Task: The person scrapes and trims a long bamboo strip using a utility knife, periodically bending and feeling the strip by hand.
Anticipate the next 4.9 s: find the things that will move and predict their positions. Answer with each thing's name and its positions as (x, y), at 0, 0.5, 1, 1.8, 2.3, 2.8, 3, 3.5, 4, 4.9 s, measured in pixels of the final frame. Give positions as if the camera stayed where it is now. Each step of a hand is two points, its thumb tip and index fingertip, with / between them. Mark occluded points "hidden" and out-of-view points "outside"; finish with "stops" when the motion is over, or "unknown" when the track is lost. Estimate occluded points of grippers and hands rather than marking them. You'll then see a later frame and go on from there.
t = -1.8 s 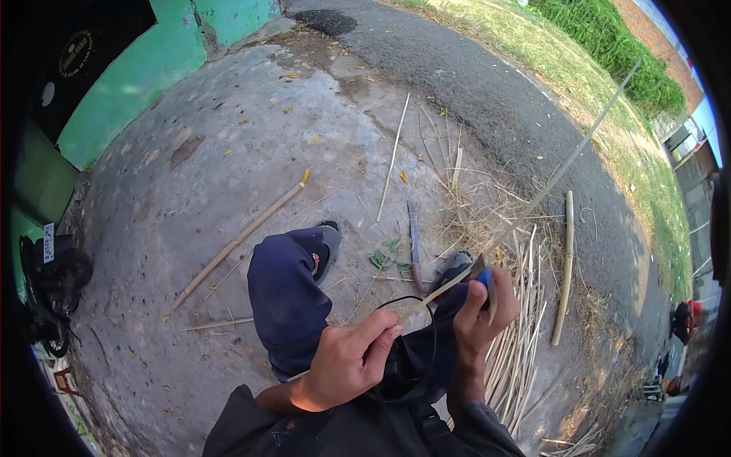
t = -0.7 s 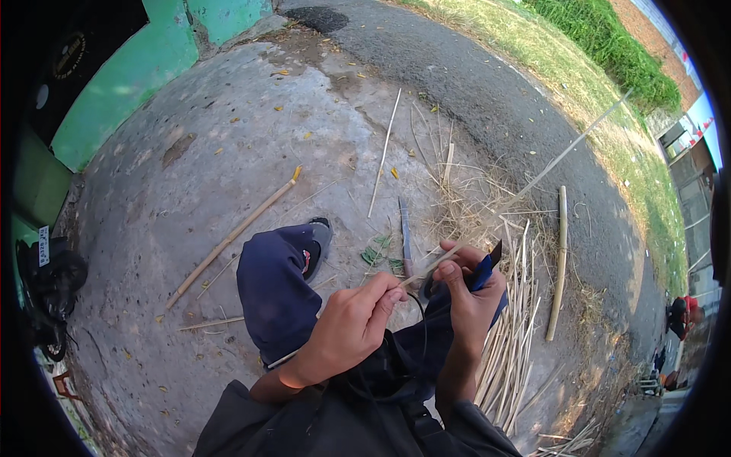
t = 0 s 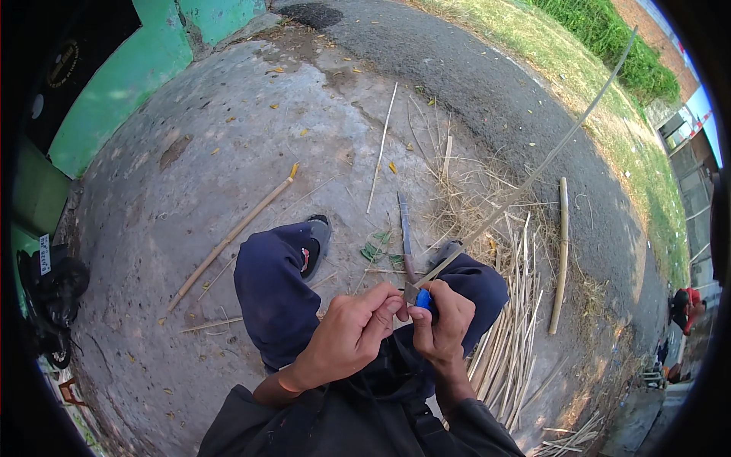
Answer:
long thin bamboo strip: (471, 239) (479, 246) (476, 249) (419, 132) (440, 140) (452, 144) (453, 137) (440, 137) (448, 141) (439, 132)
blue utility knife: (423, 299) (462, 281) (548, 202) (500, 184) (442, 192) (430, 193) (430, 191) (439, 190) (421, 193) (421, 182)
left hand: (399, 302)/(398, 310) (397, 312)/(393, 325) (345, 335)/(345, 343) (394, 167)/(396, 175) (407, 192)/(413, 200) (408, 195)/(405, 201) (406, 195)/(406, 195) (398, 195)/(402, 192) (400, 195)/(402, 200) (395, 188)/(405, 188)
right hand: (401, 304)/(418, 289) (439, 280)/(454, 270) (548, 189)/(537, 195) (502, 171)/(511, 178) (437, 196)/(442, 187) (422, 201)/(429, 189) (427, 194)/(436, 185) (434, 192)/(442, 186) (414, 199)/(422, 192) (413, 188)/(422, 179)

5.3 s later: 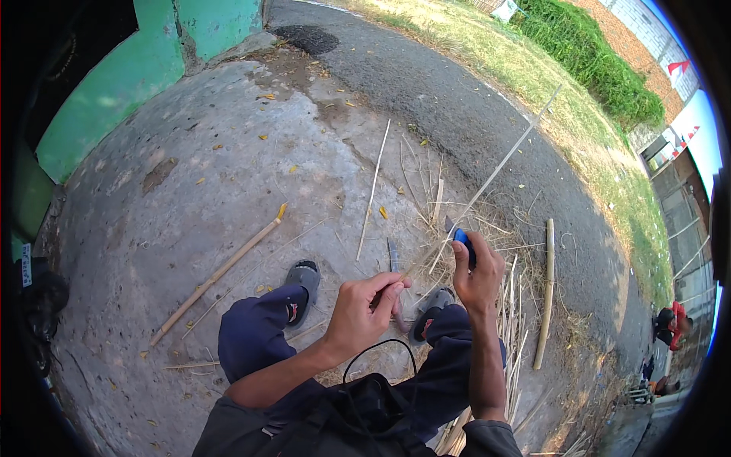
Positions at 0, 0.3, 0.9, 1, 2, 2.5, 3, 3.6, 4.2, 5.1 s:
long thin bamboo strip: (448, 235) (452, 250) (392, 271) (372, 261) (442, 242) (436, 230) (433, 237) (435, 246) (431, 230) (448, 247)
blue utility knife: (460, 239) (495, 218) hidden hidden (551, 257) (553, 260) (558, 260) (568, 266) (471, 247) (436, 267)
left hand: (400, 286)/(409, 285) (389, 308)/(396, 307) (288, 373)/(295, 373) (260, 361)/(267, 363) (389, 251)/(383, 250) (371, 239)/(366, 236) (367, 245)/(359, 242) (369, 250)/(366, 241) (381, 266)/(382, 256) (398, 277)/(400, 271)
right hand: (459, 240)/(465, 238) (492, 219)/(496, 220) (521, 236)/(520, 245) (509, 255)/(508, 270) (547, 237)/(546, 229) (557, 240)/(546, 234) (553, 241)/(548, 231) (571, 250)/(567, 236) (472, 249)/(471, 248) (421, 271)/(431, 267)

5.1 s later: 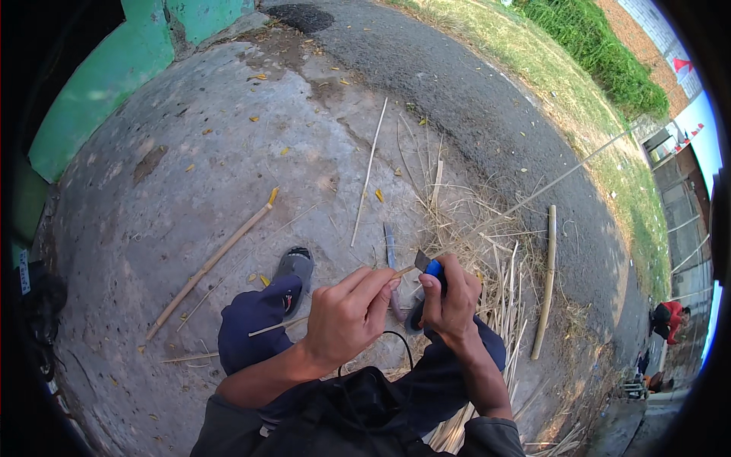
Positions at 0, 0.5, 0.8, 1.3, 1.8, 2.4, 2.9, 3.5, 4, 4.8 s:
long thin bamboo strip: (448, 249) (449, 249) (451, 248) (451, 243) (431, 242) (394, 259) (371, 257) (363, 247) (347, 250) (401, 259)
blue utility knife: (434, 268) (470, 255) (466, 256) (499, 232) (527, 211) (542, 206) (549, 239) (540, 251) (537, 253) (453, 246)
left hand: (390, 282)/(392, 275) (387, 284)/(388, 280) (386, 285)/(387, 282) (378, 286)/(377, 284) (342, 283)/(343, 281) (253, 311)/(254, 310) (207, 297)/(209, 294) (185, 277)/(186, 254) (378, 257)/(382, 244) (411, 260)/(413, 255)
right hand: (417, 273)/(428, 268) (454, 255)/(463, 255) (449, 259)/(459, 258) (493, 232)/(494, 239) (525, 210)/(521, 222) (541, 202)/(533, 212) (555, 217)/(542, 218) (516, 247)/(516, 246) (509, 240)/(511, 237) (446, 253)/(451, 247)

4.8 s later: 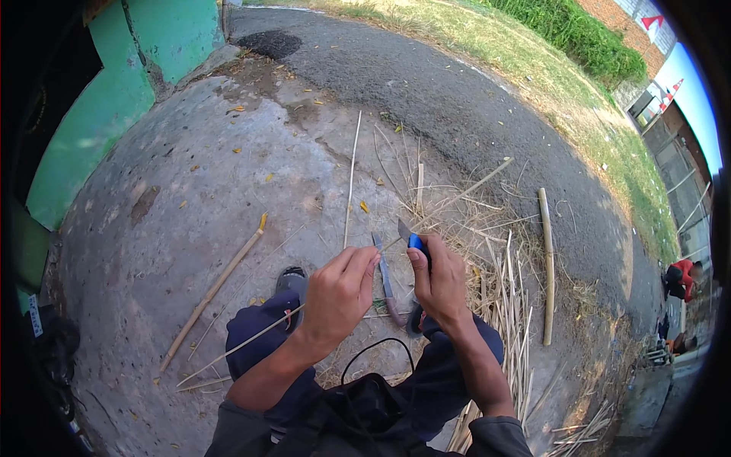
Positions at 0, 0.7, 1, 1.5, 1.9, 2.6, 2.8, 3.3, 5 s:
long thin bamboo strip: (363, 260) (356, 264) (358, 268) (350, 281) (319, 274) (336, 274) (332, 271) (341, 273) (342, 279)
blue utility knife: (416, 242) (412, 243) (422, 235) (466, 208) (484, 238) (449, 233) (414, 236) (413, 237) (454, 218)
left hand: (373, 260)/(374, 255) (365, 265)/(369, 259) (364, 269)/(369, 261) (357, 278)/(360, 271) (333, 266)/(332, 261) (351, 270)/(349, 264) (345, 266)/(344, 260) (351, 269)/(351, 261) (350, 280)/(351, 273)
right hand: (409, 250)/(415, 243) (404, 249)/(413, 244) (417, 238)/(425, 233) (467, 206)/(468, 211) (488, 216)/(473, 224) (415, 225)/(414, 221) (407, 242)/(410, 238) (403, 242)/(415, 241) (448, 218)/(453, 226)

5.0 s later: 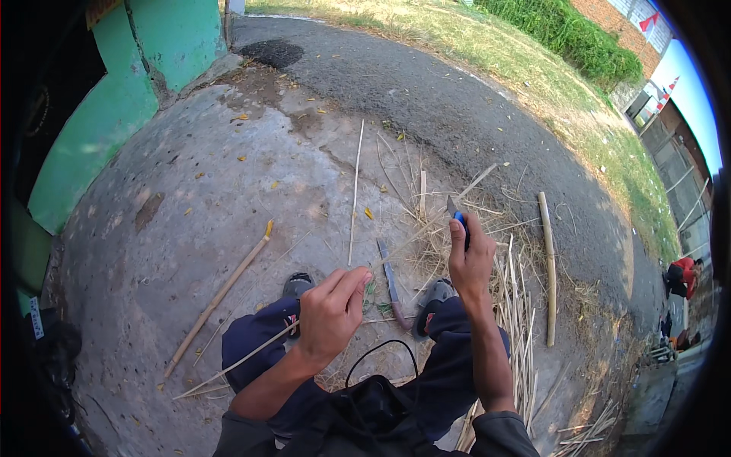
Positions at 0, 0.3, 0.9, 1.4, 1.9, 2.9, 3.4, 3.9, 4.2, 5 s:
long thin bamboo strip: (356, 278) (352, 281) (340, 288) (311, 283) (332, 285) (330, 283) (333, 282) (303, 271) (275, 273) (288, 234)
blue utility knife: (459, 219) (467, 216) (468, 207) (472, 206) (476, 205) (518, 212) (525, 222) (507, 227) (456, 245) (501, 239)
left hand: (364, 278)/(365, 272) (362, 279)/(364, 273) (360, 283)/(362, 275) (330, 272)/(330, 268) (349, 278)/(351, 273) (348, 275)/(348, 271) (354, 275)/(353, 272) (340, 264)/(336, 261) (339, 258)/(335, 257) (298, 246)/(286, 222)
right hand: (454, 219)/(459, 226) (461, 217)/(465, 225) (464, 207)/(469, 211) (516, 202)/(506, 217) (472, 205)/(473, 212) (520, 196)/(504, 199) (495, 210)/(508, 193) (484, 218)/(494, 199) (437, 248)/(445, 239) (480, 236)/(486, 229)

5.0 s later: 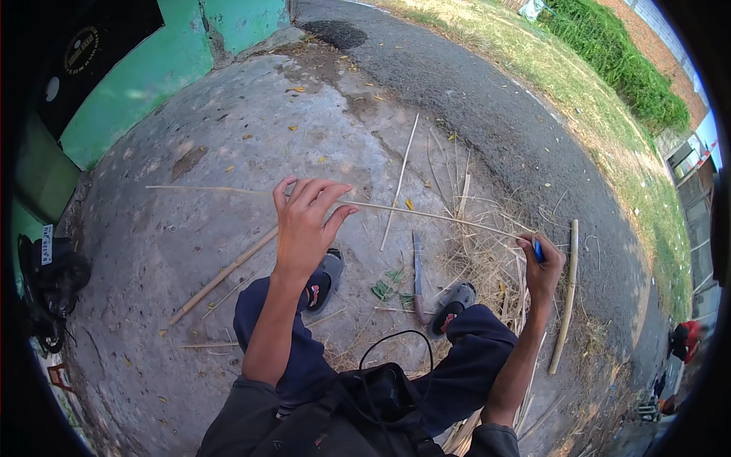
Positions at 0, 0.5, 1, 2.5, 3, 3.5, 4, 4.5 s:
long thin bamboo strip: (343, 202) (382, 222) (394, 210) (418, 215) (431, 235) (403, 216) (429, 236) (422, 249)
blue utility knife: (537, 249) (572, 269) (580, 272) (580, 275) (582, 272) (596, 269) (463, 243) (444, 251)
left hand: (353, 214)/(346, 189) (323, 207)/(304, 161) (309, 208)/(299, 203) (275, 197)/(271, 171) (362, 236)/(364, 214) (358, 226)/(356, 223) (422, 243)/(419, 240) (422, 251)/(423, 250)
right hand: (519, 242)/(525, 237) (557, 254)/(559, 252) (570, 257)/(570, 257) (562, 262)/(567, 257) (558, 258)/(564, 254) (584, 247)/(601, 245) (459, 246)/(463, 239) (432, 258)/(443, 248)

